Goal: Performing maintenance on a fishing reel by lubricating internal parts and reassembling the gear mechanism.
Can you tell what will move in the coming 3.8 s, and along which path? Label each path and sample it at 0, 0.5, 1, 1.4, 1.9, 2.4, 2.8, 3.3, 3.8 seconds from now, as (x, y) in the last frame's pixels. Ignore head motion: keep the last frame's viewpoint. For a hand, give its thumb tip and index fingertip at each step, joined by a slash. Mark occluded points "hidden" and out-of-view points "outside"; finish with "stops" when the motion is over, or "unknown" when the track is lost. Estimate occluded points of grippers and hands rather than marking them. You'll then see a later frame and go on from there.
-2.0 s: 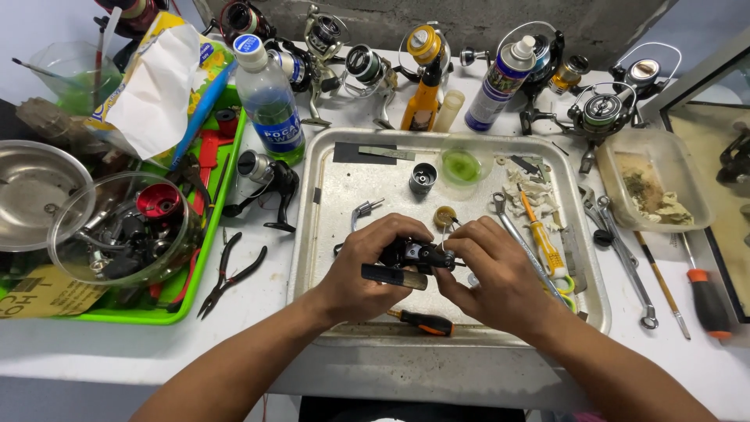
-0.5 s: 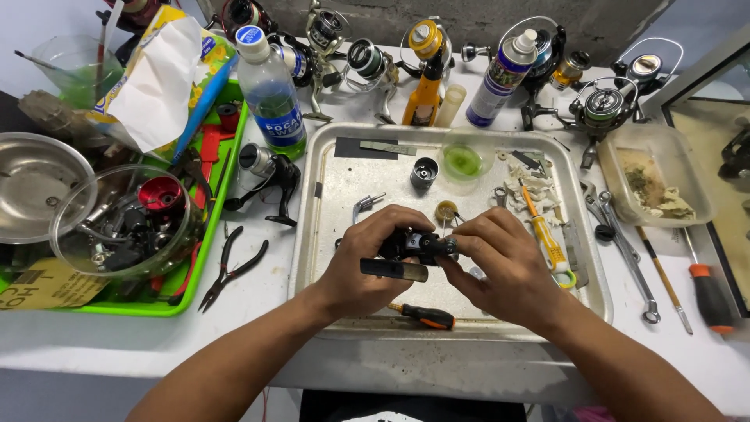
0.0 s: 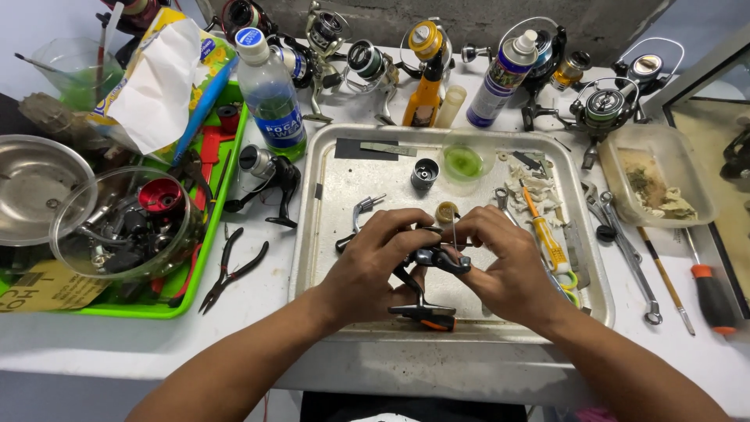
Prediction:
black spinning reel body: (422, 260) (414, 250) (417, 248) (412, 252) (395, 223) (390, 221) (384, 220) stops
long silver ring wrench: (511, 218) (511, 218) (511, 218) (511, 218) (511, 218) (511, 218) (511, 218) (545, 269) (540, 256)
left hand: (419, 262)/(442, 234) (419, 260)/(434, 229) (415, 260)/(428, 228) (420, 262)/(432, 229) (390, 221)/(393, 204) (382, 214)/(387, 200) (380, 214)/(385, 204) (393, 245)/(395, 197) (388, 244)/(394, 202)
right hand: (443, 249)/(444, 240) (445, 251)/(441, 237) (442, 252)/(443, 248) (440, 253)/(443, 251) (535, 154)/(541, 148) (533, 190)/(540, 193) (529, 197)/(548, 173) (518, 244)/(535, 241) (525, 220)/(537, 229)

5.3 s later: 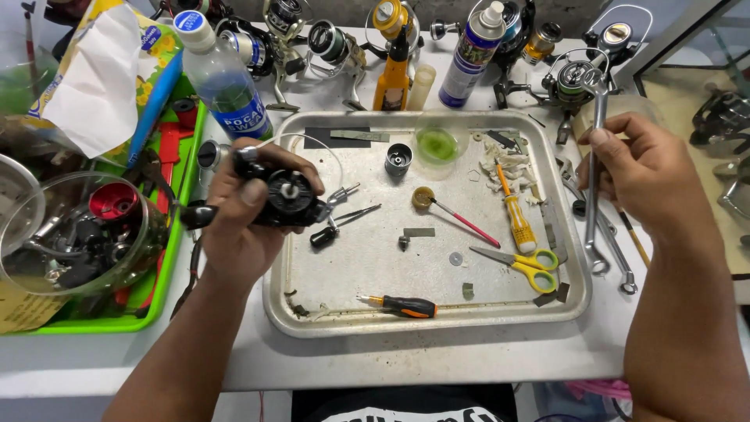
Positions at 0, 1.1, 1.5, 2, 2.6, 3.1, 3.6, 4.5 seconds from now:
black spinning reel body: (279, 197) (357, 269) (353, 272) (345, 256) (351, 262) (353, 263) (351, 264) (355, 258)
long silver ring wrench: (594, 173) (492, 200) (481, 204) (531, 232) (473, 228) (468, 244) (460, 269) (394, 271)
left hand: (262, 187)/(275, 162) (354, 254)/(382, 252) (353, 258)/(385, 258) (339, 239)/(367, 235) (351, 249)/(375, 246) (355, 255)/(376, 248) (356, 258)/(373, 251) (368, 254)/(376, 240)
right hand: (595, 135)/(586, 149) (529, 182)/(518, 186) (513, 185)/(502, 191) (512, 244)/(468, 224) (411, 271)/(408, 244) (402, 274)/(423, 265) (407, 283)/(426, 277) (405, 269)/(428, 278)

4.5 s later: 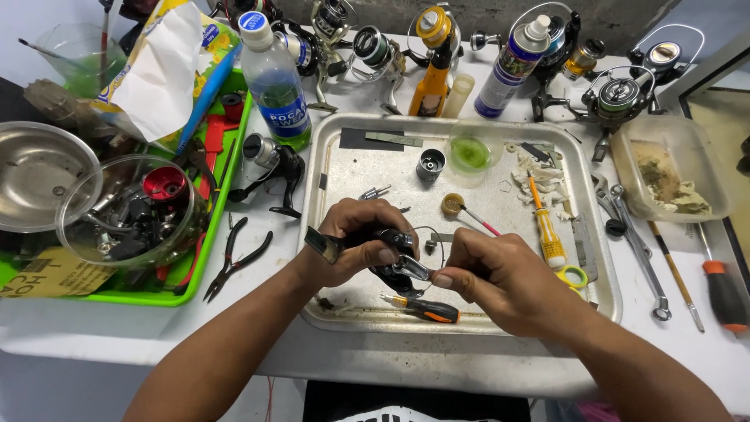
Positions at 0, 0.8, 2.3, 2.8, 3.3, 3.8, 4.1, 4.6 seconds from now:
black spinning reel body: (390, 256) (385, 251) (393, 267) (395, 258) (388, 257) (393, 249) (408, 222) (416, 227)
long silver ring wrench: (424, 272) (480, 267) (496, 286) (424, 274) (503, 250) (511, 189) (541, 232) (511, 179)
left hand: (404, 252)/(412, 239) (387, 243)/(408, 236) (407, 261)/(418, 256) (406, 249)/(415, 243) (388, 249)/(414, 249) (393, 237)/(413, 233) (412, 220)/(407, 196) (408, 204)/(422, 203)
right hand: (436, 271)/(458, 282) (499, 272)/(516, 285) (435, 290)/(469, 289) (434, 280)/(469, 283) (528, 257)/(538, 275) (503, 207)/(510, 207) (505, 202)/(515, 203) (461, 277)/(440, 186)

